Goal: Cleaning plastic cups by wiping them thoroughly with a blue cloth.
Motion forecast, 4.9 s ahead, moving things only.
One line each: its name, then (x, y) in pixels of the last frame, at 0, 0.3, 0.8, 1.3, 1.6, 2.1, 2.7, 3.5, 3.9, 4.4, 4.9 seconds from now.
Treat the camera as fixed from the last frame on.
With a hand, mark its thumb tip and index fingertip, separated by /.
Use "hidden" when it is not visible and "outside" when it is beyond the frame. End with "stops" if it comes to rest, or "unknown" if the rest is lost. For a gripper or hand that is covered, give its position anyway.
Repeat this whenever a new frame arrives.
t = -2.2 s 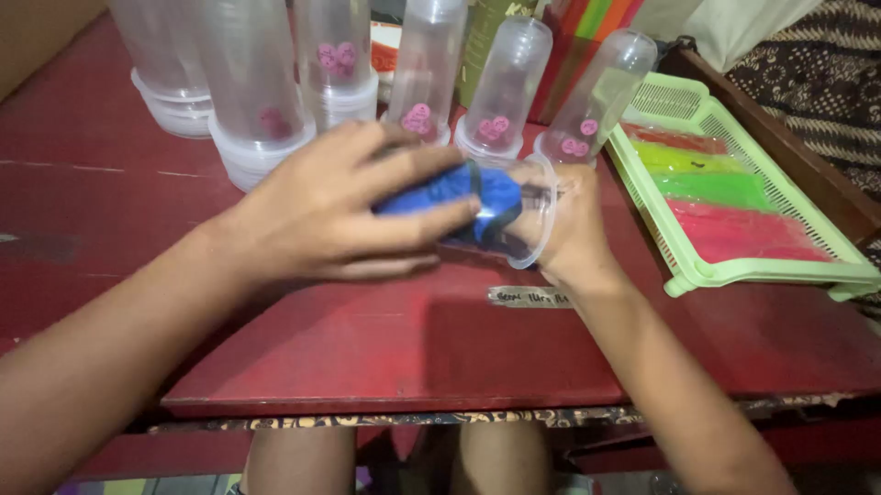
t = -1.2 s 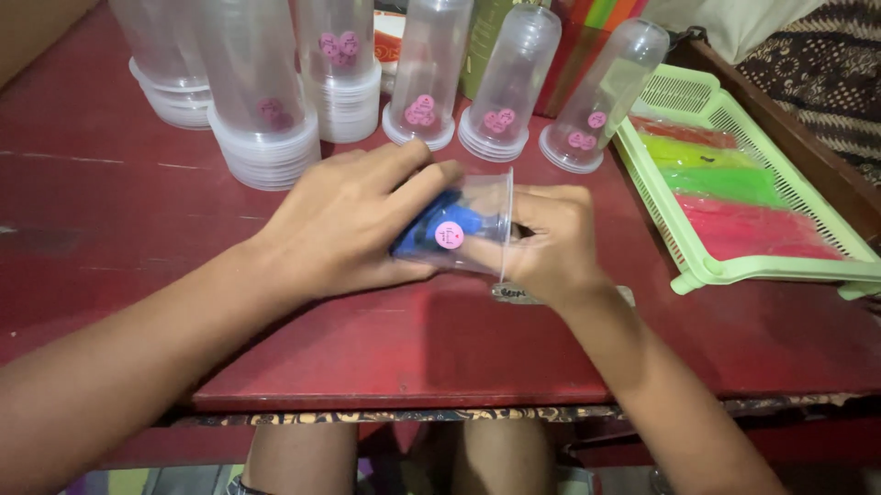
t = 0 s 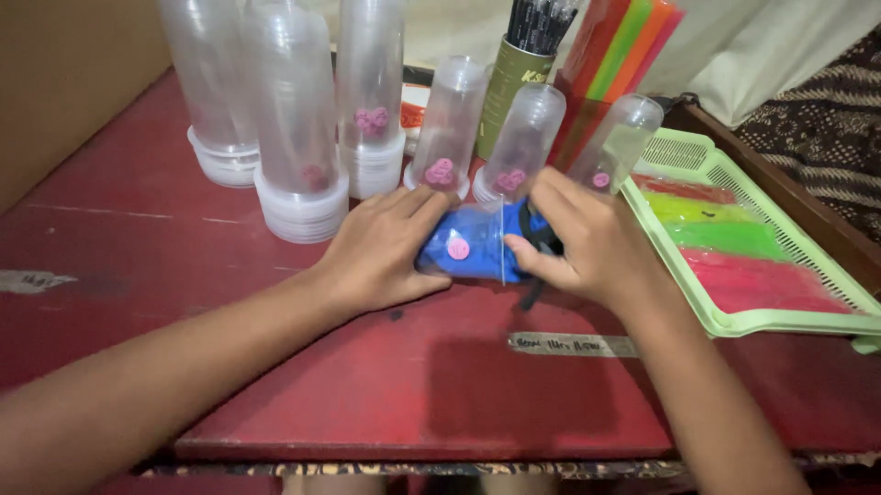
blue cloth with black trim: (493, 242) (508, 240) (535, 260) (539, 234) (540, 225) (545, 237) (567, 231) (512, 283) (547, 292) stops
clear plastic cup with pink sticker: (452, 242) (447, 232) (443, 228) (450, 224) (451, 225) (448, 222) (434, 194) (451, 184) (487, 223) (765, 95) (756, 100)
left hand: (457, 282)/(454, 204) (447, 276)/(443, 196) (441, 266)/(440, 190) (443, 265)/(436, 193) (450, 271)/(443, 190) (450, 268)/(436, 191) (449, 238)/(432, 172) (446, 232)/(440, 140) (450, 261)/(478, 178) (464, 306)/(505, 233) (469, 321)/(473, 300)
right hand: (503, 247)/(533, 218) (573, 244)/(551, 191) (560, 264)/(539, 248) (541, 252)/(549, 237) (529, 236)/(562, 229) (533, 225)/(531, 231) (535, 222)/(535, 180) (514, 238)/(518, 253) (504, 270)/(519, 164) (696, 142)/(775, 100) (707, 134)/(840, 106)

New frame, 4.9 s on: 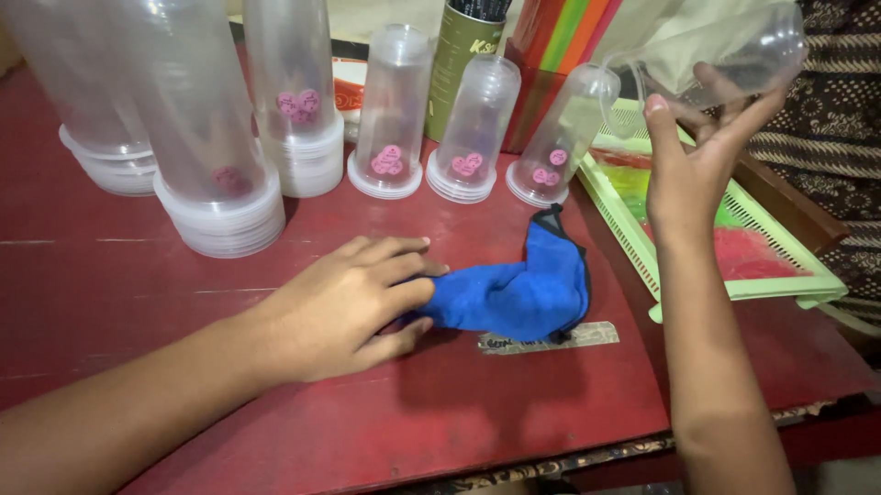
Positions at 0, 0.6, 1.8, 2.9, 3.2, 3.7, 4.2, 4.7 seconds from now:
clear plastic cup with pink sticker: (709, 63) (594, 112) (516, 27) (466, 109) (466, 112) (470, 125) stops
left hand: (430, 327)/(433, 302) (432, 332)/(424, 305) (426, 330)/(410, 310) (425, 329)/(412, 307) (423, 328)/(417, 304) (286, 120)/(64, 55) (209, 58)/outside (226, 43)/outside
right hand: (660, 102)/(791, 67) (593, 148)/(692, 56) (512, 25)/outside (478, 119)/(505, 61) (475, 125)/(499, 62) (431, 143)/(446, 109) (383, 309)/(398, 278) (384, 303)/(397, 280)

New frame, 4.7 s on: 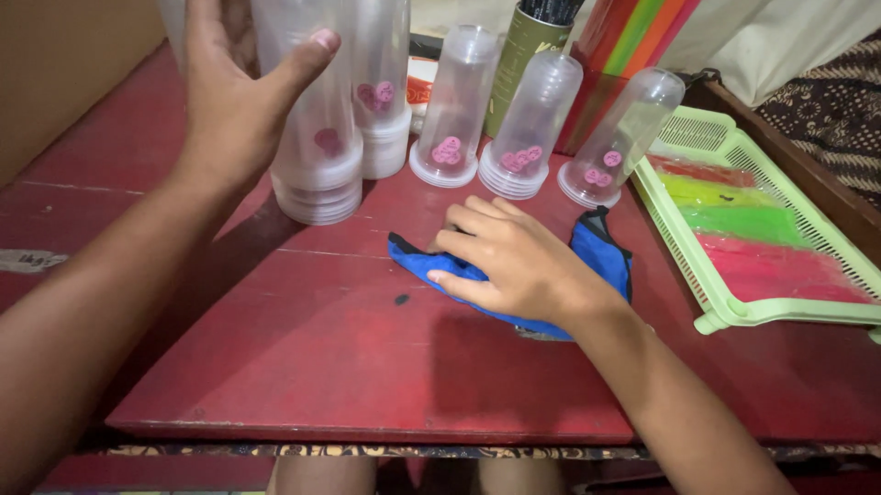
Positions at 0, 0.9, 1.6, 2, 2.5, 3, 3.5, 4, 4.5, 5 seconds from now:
short stack of clear plastic cups: (306, 76) (306, 78) (271, 43) (258, 42) (245, 21) (275, 42) (248, 72) (483, 150) (465, 178) (462, 191)
single clear plastic cup: hidden hidden hidden hidden hidden hidden hidden hidden (527, 159) (577, 137)
left hand: (329, 36)/outside (358, 132)/(274, 5) (317, 25)/outside outside outside (314, 6)/outside (346, 164)/(320, 61) (323, 196)/(349, 28) (442, 245)/(460, 124) (442, 259)/(447, 144)
right hand: (433, 277)/(447, 259) (433, 275)/(451, 258) (434, 261)/(425, 214) (433, 247)/(427, 183) (438, 244)/(431, 180) (439, 248)/(431, 198) (463, 209)/(489, 118) (617, 152)/(566, 111) (504, 211)/(525, 126) (675, 139)/(614, 71)

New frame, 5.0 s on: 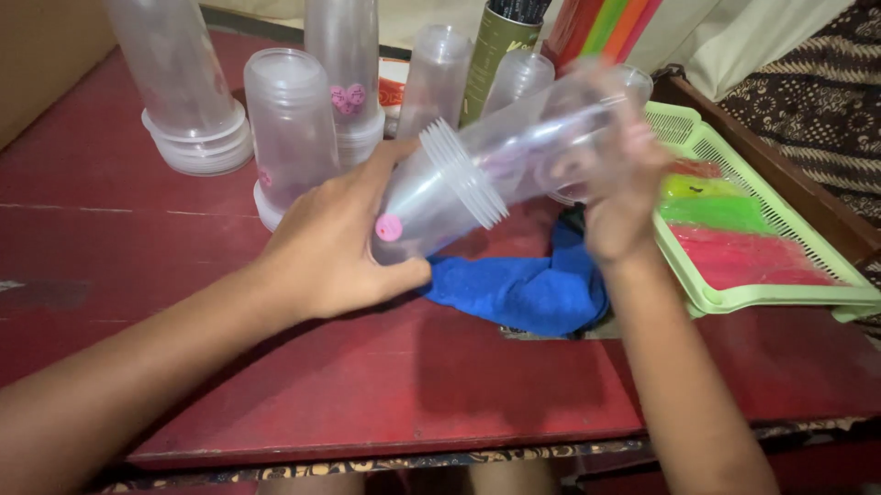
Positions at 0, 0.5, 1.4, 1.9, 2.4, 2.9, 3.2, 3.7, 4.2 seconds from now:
short stack of clear plastic cups: (435, 195) (414, 170) (448, 196) (398, 84) (274, 35) (299, 89) (302, 97) stops
single clear plastic cup: (548, 138) (601, 88) (515, 184) hidden hidden hidden hidden hidden hidden
tall stack of clear plastic cups: (173, 80) (173, 80) (173, 80) (173, 80) (173, 80) (173, 80) (173, 80) (158, 68) (166, 77)
left hand: (419, 266)/(418, 148) (408, 245)/(394, 126) (434, 258)/(456, 135) (414, 158)/outside (275, 17)/outside (309, 110)/(253, 51) outside (193, 52)/(142, 17) (189, 24)/outside
right hand: (642, 138)/(580, 71) (718, 107)/(654, 70) (510, 219)/(494, 121) (497, 210)/(516, 120) (435, 208)/(414, 178) (413, 259)/(394, 235) (412, 260)/(390, 241) (411, 259)/(387, 236) (407, 264)/(385, 246)

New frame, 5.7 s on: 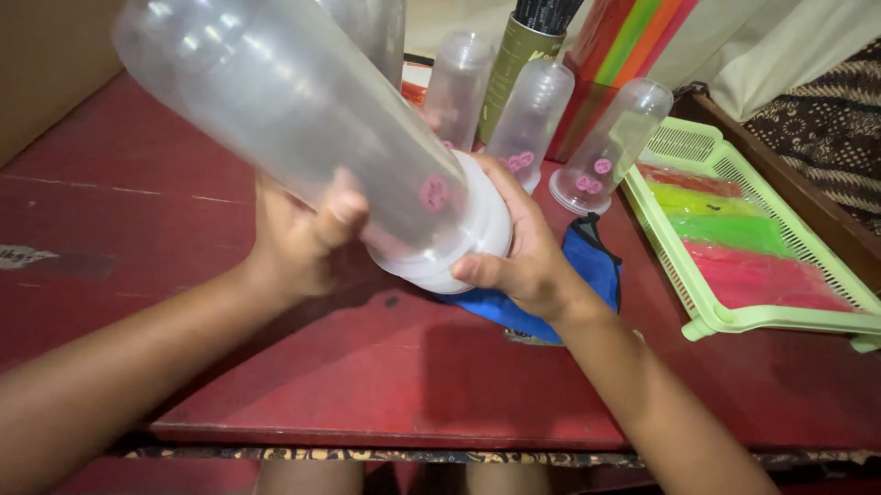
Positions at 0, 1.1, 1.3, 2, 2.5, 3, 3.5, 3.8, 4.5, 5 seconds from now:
tall stack of clear plastic cups: (330, 131) (436, 18) (400, 6) (389, 64) outside (220, 62) (207, 66) (230, 87) stops
tall clear plastic cup with thick rim: hidden (415, 216) (426, 196) (491, 279) (512, 91) (482, 147) (460, 150) (516, 131) (569, 168) (522, 182)
left hand: (355, 187)/(336, 125) (385, 269)/(460, 154) (419, 283)/(451, 111) (267, 287)/(395, 19) outside (265, 116)/(282, 64) (234, 108)/(264, 121) (214, 64)/(199, 78) (493, 282)/(466, 125) (479, 263)/(461, 132)
right hand: (458, 268)/(444, 155) (514, 196)/(482, 146) (555, 200)/(564, 138) (502, 235)/(462, 202) (562, 167)/(540, 141) (521, 192)/(515, 159) (511, 201)/(492, 167) (518, 201)/(513, 156) (527, 186)/(486, 171) (680, 118)/(629, 103)

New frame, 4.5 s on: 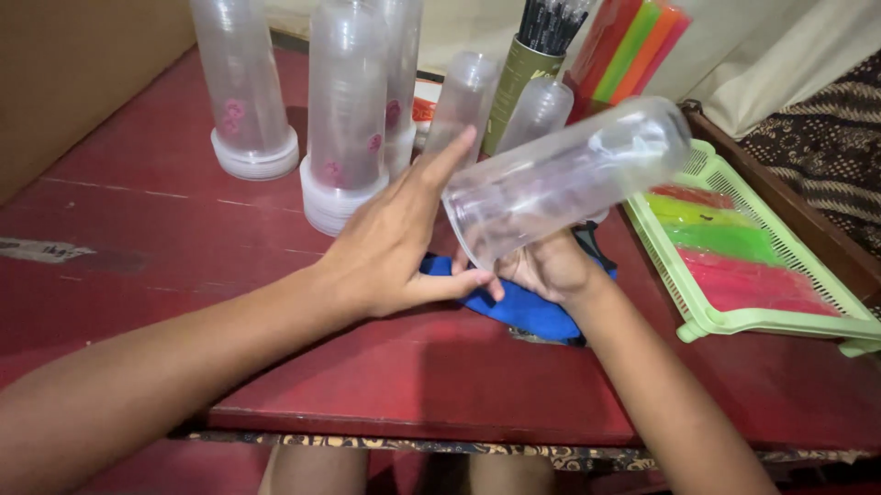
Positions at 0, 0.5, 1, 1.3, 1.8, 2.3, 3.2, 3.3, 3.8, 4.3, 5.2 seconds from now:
tall clear plastic cup with thick rim: (564, 179) (520, 190) (504, 223) (499, 224) (508, 205) (487, 207) (478, 226) (477, 231) (474, 232) (467, 235) (460, 240)
left hand: (492, 282)/(469, 137) (480, 264)/(463, 144) (479, 280)/(468, 149) (469, 276)/(461, 142) (473, 235)/(466, 188) (443, 193)/(460, 210) (444, 207)/(461, 219) (438, 208)/(460, 215) (433, 217)/(456, 216) (433, 208)/(439, 222) (435, 210)/(445, 219)
right hand: (524, 195)/(487, 181) (665, 134)/(619, 119) (529, 185)/(507, 188) (525, 181)/(516, 197) (548, 161)/(537, 189) (493, 189)/(491, 146) (441, 261)/(461, 176) (439, 264)/(453, 188) (436, 261)/(445, 193) (431, 263)/(436, 201) (424, 260)/(437, 207)

